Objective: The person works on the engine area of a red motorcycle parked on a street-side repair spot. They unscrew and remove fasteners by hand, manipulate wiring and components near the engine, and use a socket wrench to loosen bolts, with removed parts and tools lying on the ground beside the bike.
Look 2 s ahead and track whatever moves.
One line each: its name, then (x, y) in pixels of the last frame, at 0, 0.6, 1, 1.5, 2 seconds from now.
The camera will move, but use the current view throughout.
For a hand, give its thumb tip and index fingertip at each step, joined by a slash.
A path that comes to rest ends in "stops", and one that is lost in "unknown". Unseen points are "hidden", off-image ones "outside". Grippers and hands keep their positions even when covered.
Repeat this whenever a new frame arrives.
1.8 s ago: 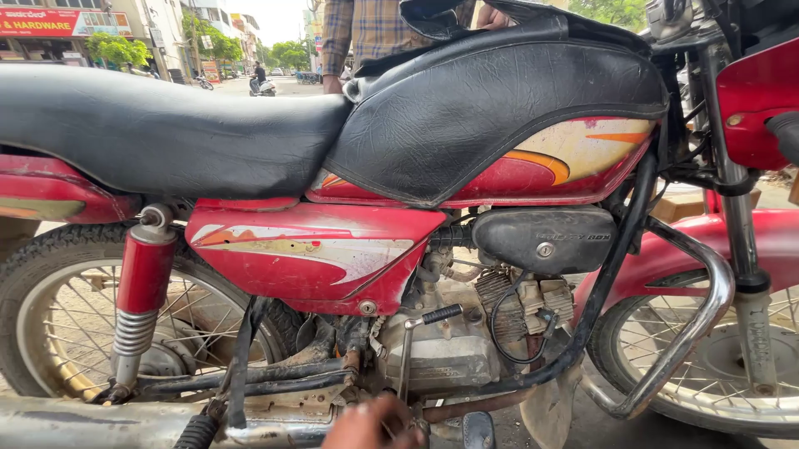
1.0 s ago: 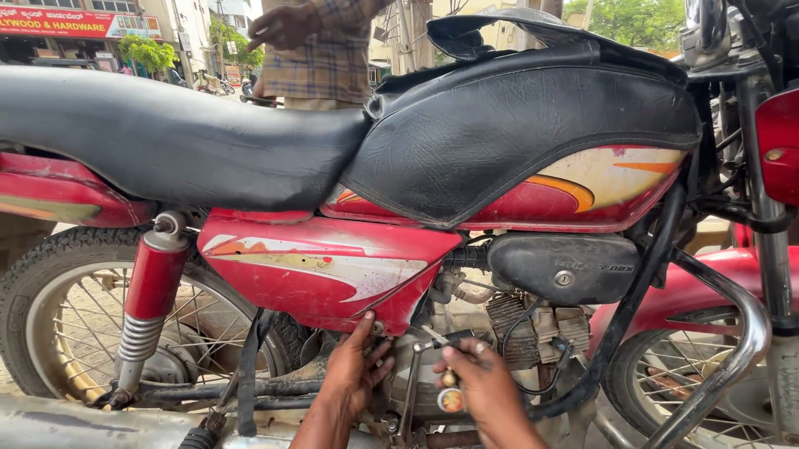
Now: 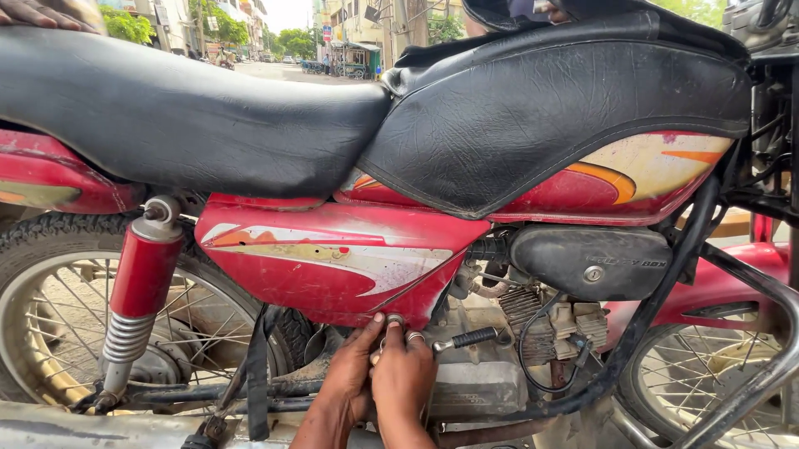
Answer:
keys with round orange keychain: (393, 349) (386, 366) (386, 373) (386, 374) (396, 388)
left hand: (377, 316)/(388, 325) (374, 315)/(378, 334) (374, 317)/(379, 337) (373, 320)/(374, 341) (373, 330)/(380, 345)
right hand: (392, 322)/(391, 337) (399, 327)/(385, 333) (398, 331)/(386, 337) (385, 333)/(376, 346) (377, 343)/(379, 364)

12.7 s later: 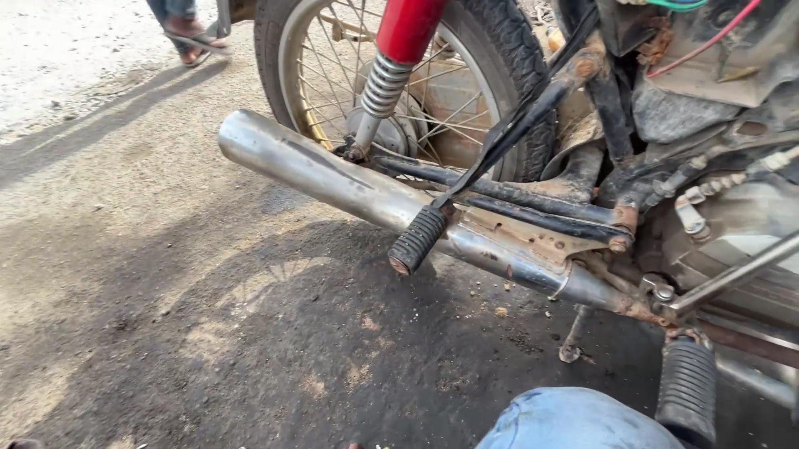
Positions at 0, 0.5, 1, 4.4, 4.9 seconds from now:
dark dirty rag: hidden (648, 437) hidden outside outside

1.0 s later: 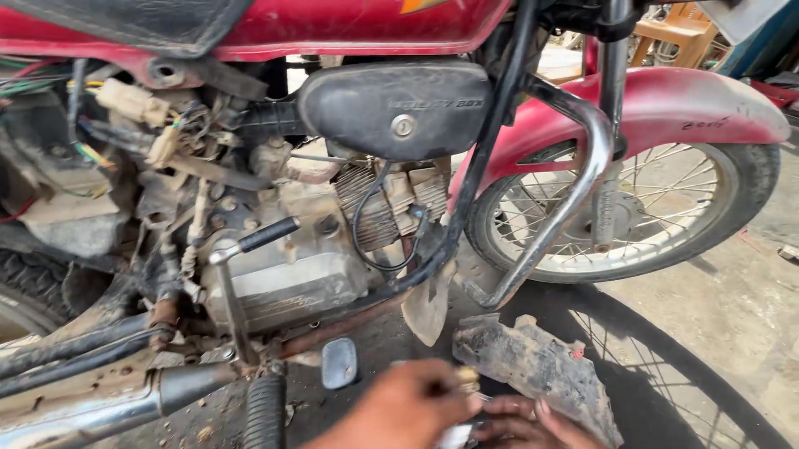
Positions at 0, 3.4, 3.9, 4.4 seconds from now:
keys with round orange keychain: (463, 402) (496, 377) stops
right hand: (526, 409)/(486, 405) outside unknown

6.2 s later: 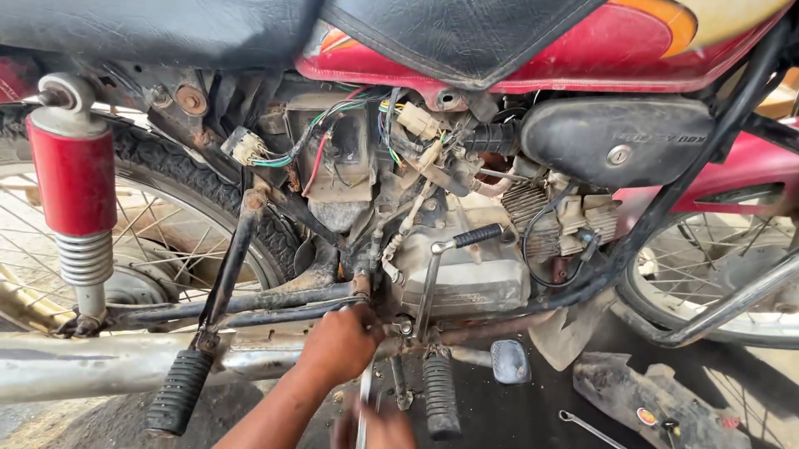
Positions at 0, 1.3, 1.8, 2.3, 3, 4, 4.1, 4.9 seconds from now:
steel ring spanner: (366, 393) hidden (407, 367) (337, 399) hidden hidden hidden hidden
left hand: (385, 333)/(375, 325) (391, 341)/(397, 328) stops
right hand: (387, 411)/(381, 410) (335, 356)/(338, 345) (401, 383)/(397, 393) (359, 356)/(359, 352) (337, 362)/(337, 355) (344, 357)/(347, 350) (348, 364)/(353, 355) (354, 352)/(346, 353)

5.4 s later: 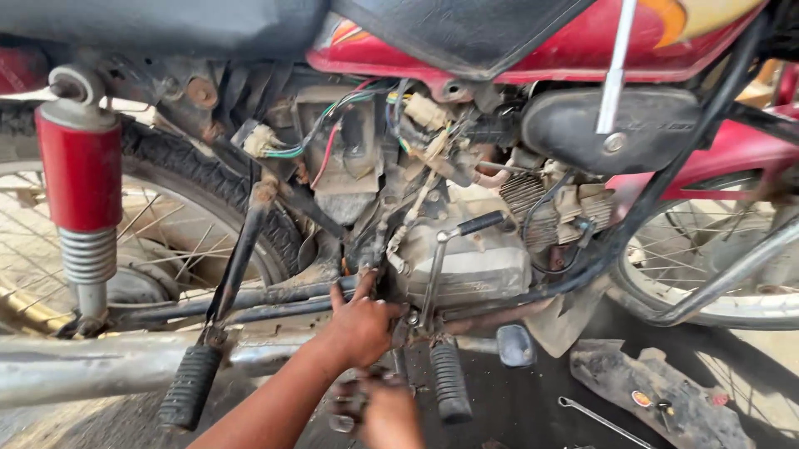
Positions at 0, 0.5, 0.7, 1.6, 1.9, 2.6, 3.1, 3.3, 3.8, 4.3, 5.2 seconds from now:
steel ring spanner: (353, 393) (347, 378) (342, 388) (346, 384) (347, 382) (370, 382) (386, 381) (382, 383) (372, 386) (420, 360) (398, 369)
left hand: (394, 332)/(406, 312) (387, 332)/(401, 316) (387, 329)/(399, 314) (402, 320)/(404, 304) (399, 318)/(402, 307) (380, 320)/(386, 311) (391, 321)/(394, 314) (386, 327)/(391, 315) (391, 318)/(396, 309) (395, 316)/(397, 309) (394, 316)/(400, 303)
right hand: (368, 370)/(361, 371) (358, 354)/(344, 350) (355, 355)/(347, 351) (355, 324)/(343, 316) (360, 336)/(350, 336) (342, 350)/(327, 343) (376, 365)/(378, 359) (344, 347)/(344, 346) (368, 367)/(367, 365) (414, 350)/(403, 352) (392, 356)/(382, 359)

